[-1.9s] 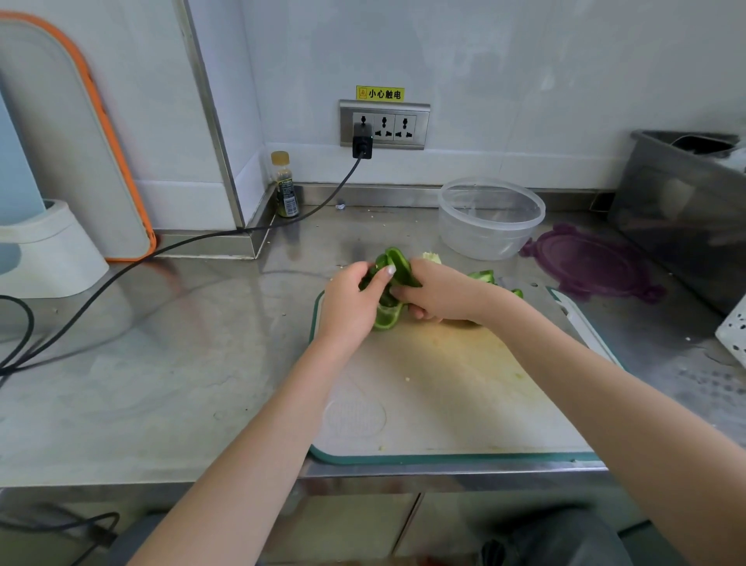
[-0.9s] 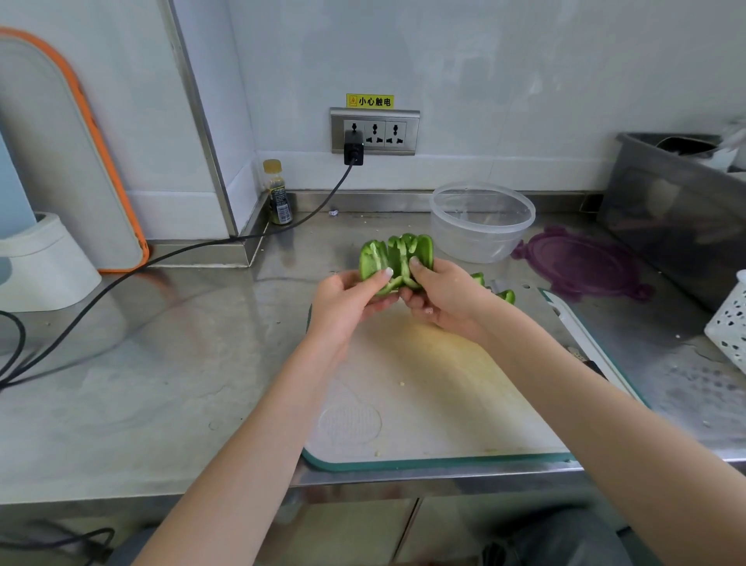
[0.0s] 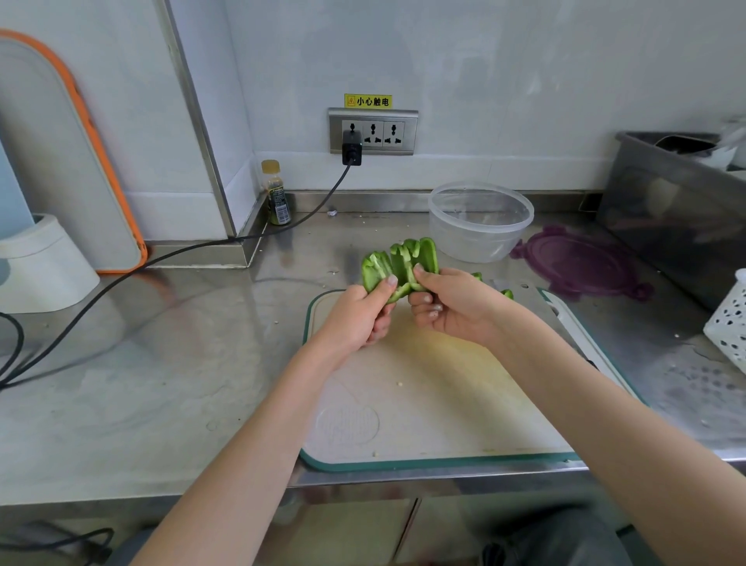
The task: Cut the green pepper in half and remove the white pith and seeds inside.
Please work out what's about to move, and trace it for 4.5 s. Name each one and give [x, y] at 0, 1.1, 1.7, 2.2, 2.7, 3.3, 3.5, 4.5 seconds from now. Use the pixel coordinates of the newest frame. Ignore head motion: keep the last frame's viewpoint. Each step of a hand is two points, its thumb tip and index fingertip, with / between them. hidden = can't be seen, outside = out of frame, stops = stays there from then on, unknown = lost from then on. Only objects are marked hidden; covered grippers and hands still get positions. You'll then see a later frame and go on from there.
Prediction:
green pepper half: [400, 266] [396, 267] [397, 243] [393, 237] [383, 232] [384, 226] [382, 224] [355, 293]
left hand: [393, 275]/[386, 311] [360, 255]/[369, 277] [364, 252]/[381, 213] [354, 251]/[375, 209] [343, 244]/[360, 207] [359, 237]/[363, 221] [341, 240]/[351, 201] [336, 286]/[333, 311]
right hand: [410, 271]/[417, 280] [467, 255]/[448, 248] [452, 260]/[398, 218] [427, 248]/[412, 174] [408, 256]/[390, 200] [414, 245]/[416, 172] [416, 235]/[449, 140] [451, 316]/[472, 269]

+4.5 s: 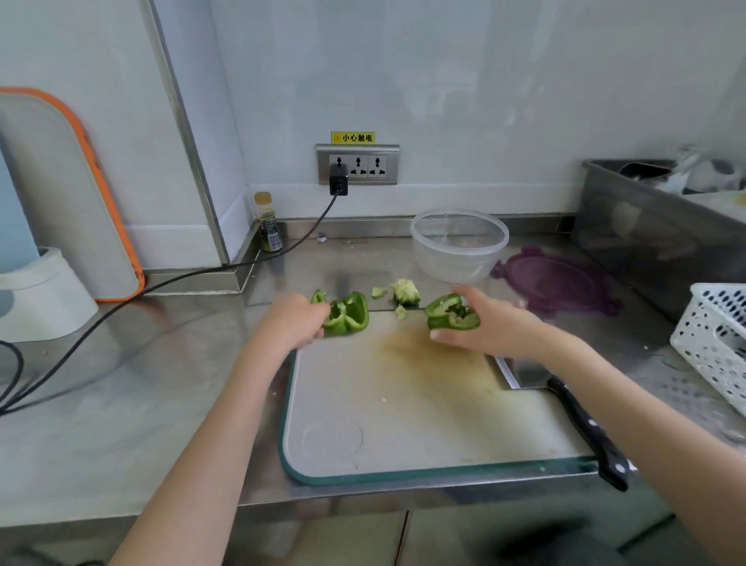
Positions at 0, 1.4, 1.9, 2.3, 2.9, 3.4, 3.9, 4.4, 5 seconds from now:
large green pepper piece: [451, 314] [429, 347] [423, 363] [421, 364] [412, 367] [451, 350] stops
small green pepper piece: hidden hidden hidden hidden hidden [407, 354] [406, 338] [408, 330] [389, 331]
cleaver with black handle: [547, 378] [528, 381] [484, 370] [473, 377] [438, 372] [530, 337] [514, 371] [521, 379] [521, 379]
left hand: [324, 308]/[321, 332] [406, 326]/[405, 336] [402, 328]/[394, 359] [403, 330]/[396, 360] [400, 340]/[396, 369] [396, 330]/[394, 352] [404, 332]/[399, 322] [404, 336]/[398, 327] [392, 332]/[385, 328]
right hand: [431, 333]/[451, 289] [499, 367]/[521, 368] [467, 327]/[486, 346] [456, 333]/[472, 353] [433, 353]/[437, 363] [524, 301]/[519, 309] [515, 339]/[536, 335] [417, 328]/[430, 311] [424, 329]/[413, 324]

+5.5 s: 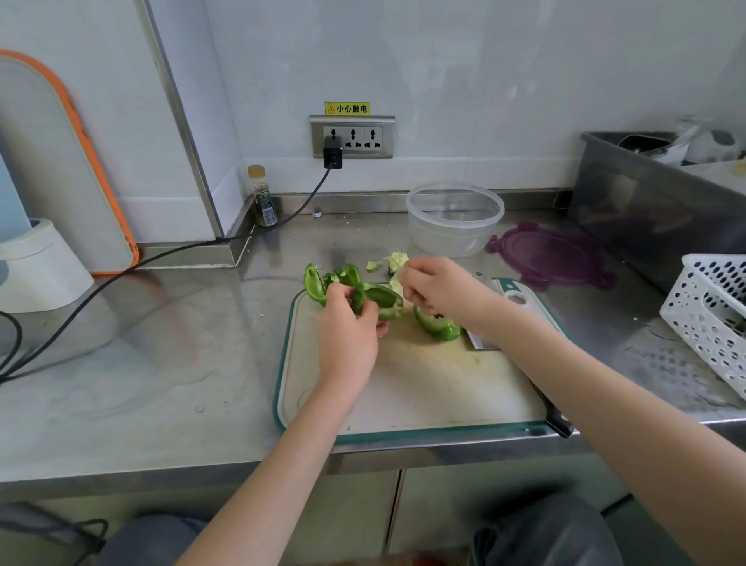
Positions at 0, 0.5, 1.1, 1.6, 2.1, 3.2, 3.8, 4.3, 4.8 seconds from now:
large green pepper piece: [438, 324] [438, 324] [438, 324] [438, 324] [438, 324] [445, 321] [413, 241] [385, 235] [377, 232]
small green pepper piece: [379, 302] [373, 283] [380, 273] [371, 277] [360, 280] [393, 303] [384, 312] [375, 319] [375, 319]
left hand: [368, 297]/[365, 291] [370, 283]/[373, 268] [367, 275]/[375, 254] [373, 275]/[383, 271] [360, 293]/[370, 273] [401, 290]/[382, 280] [416, 230]/[420, 230] [369, 210]/[393, 234] [353, 211]/[382, 232]
right hand: [400, 272]/[411, 294] [421, 242]/[428, 274] [392, 274]/[398, 297] [383, 272]/[399, 286] [405, 260]/[405, 234] [458, 310]/[447, 293] [421, 244]/[432, 258] [408, 221]/[414, 244] [411, 210]/[414, 230]

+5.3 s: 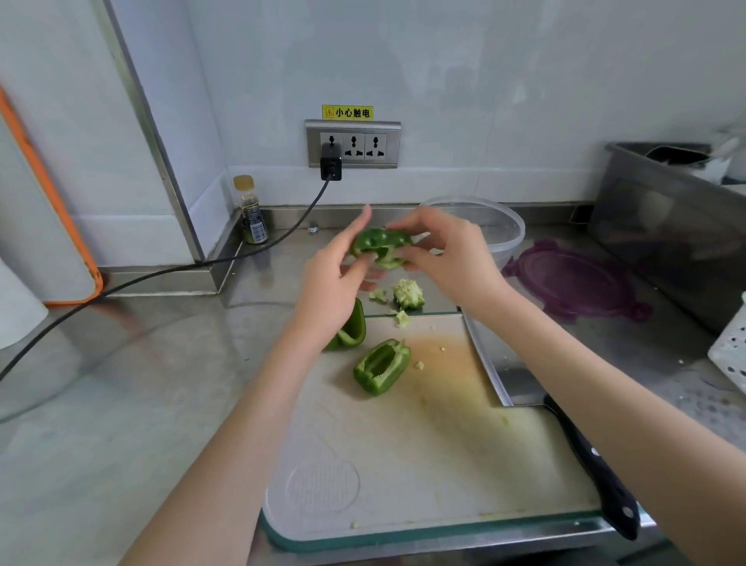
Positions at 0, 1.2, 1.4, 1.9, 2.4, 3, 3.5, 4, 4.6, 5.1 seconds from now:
large green pepper piece: [381, 246] [363, 271] [364, 290] [401, 329] [417, 313] stops
small green pepper piece: [382, 366] [379, 367] [420, 296] [427, 233] [415, 239] [405, 255] [420, 264] [415, 315] [412, 388] [429, 400]
left hand: [369, 257]/[369, 208] [351, 266]/[340, 271] [343, 271]/[344, 262] [404, 291]/[392, 276] [404, 211]/[420, 246] [405, 238]/[406, 251] [404, 283]/[416, 266] [389, 308]/[403, 276] [420, 369]/[403, 360] [414, 317]/[417, 286]
right hand: [401, 249]/[392, 233] [376, 365]/[387, 338] [419, 286]/[420, 261] [442, 249]/[403, 216] [425, 259]/[407, 207] [438, 262]/[433, 180] [429, 277]/[417, 251] [424, 345]/[424, 308] [499, 367]/[539, 332] [512, 378]/[547, 352]

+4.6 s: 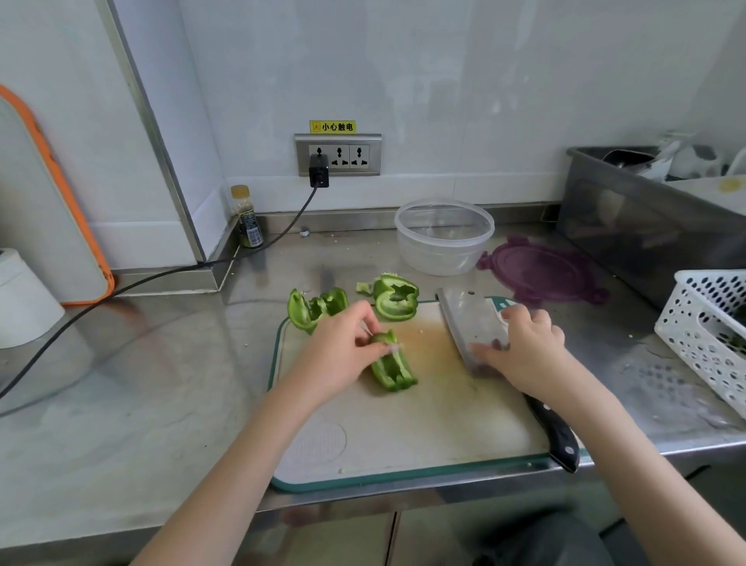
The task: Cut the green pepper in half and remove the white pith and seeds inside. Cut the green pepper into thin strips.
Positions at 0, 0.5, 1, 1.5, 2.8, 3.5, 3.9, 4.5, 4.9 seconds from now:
large green pepper piece: [395, 298] [395, 298] [396, 299] [373, 360] [363, 350] stops
small green pepper piece: [392, 362] [408, 373] [408, 373] [408, 373] [439, 381] [440, 384] [432, 374] stops
cleaver with black handle: [497, 362] [510, 359] [524, 374] [513, 384] [508, 393] [482, 375] [523, 387] [511, 402] [499, 402]
left hand: [398, 345]/[383, 337] [393, 301]/[395, 275] [403, 322]/[386, 281] [399, 377]/[430, 333] [458, 408]/[443, 361] [460, 409]/[443, 365] [451, 403]/[436, 358] [453, 406]/[428, 359] [456, 406]/[436, 350]
right hand: [468, 343]/[504, 313] [479, 351]/[511, 329] [497, 349]/[514, 347] [484, 348]/[493, 325] [475, 354]/[490, 353] [462, 353]/[469, 346] [495, 343]/[501, 339] [479, 355]/[489, 354] [463, 353]/[459, 360]

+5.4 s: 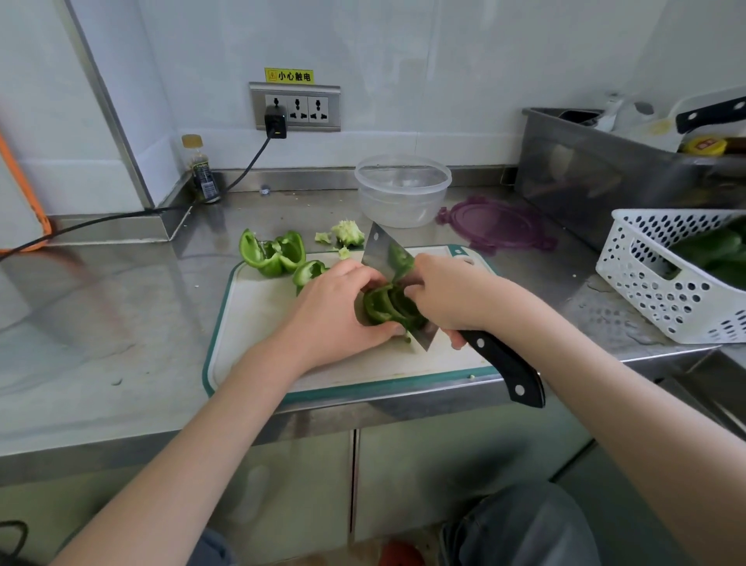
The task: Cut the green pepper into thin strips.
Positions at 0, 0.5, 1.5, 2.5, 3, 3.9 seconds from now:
small green pepper piece: [384, 305] [385, 308] [379, 306] [378, 303] [378, 305] [362, 299]
cleaver with black handle: [429, 307] [427, 309] [426, 307] [455, 300] [435, 306] [400, 305]
left hand: [406, 328]/[387, 283] [397, 330]/[388, 290] [393, 328]/[384, 285] [397, 308]/[380, 270] [401, 316]/[381, 279] [389, 315]/[372, 297]
right hand: [410, 285]/[419, 289] [416, 290]/[418, 288] [409, 289]/[418, 286] [429, 271]/[441, 283] [417, 274]/[427, 289] [384, 279]/[386, 283]

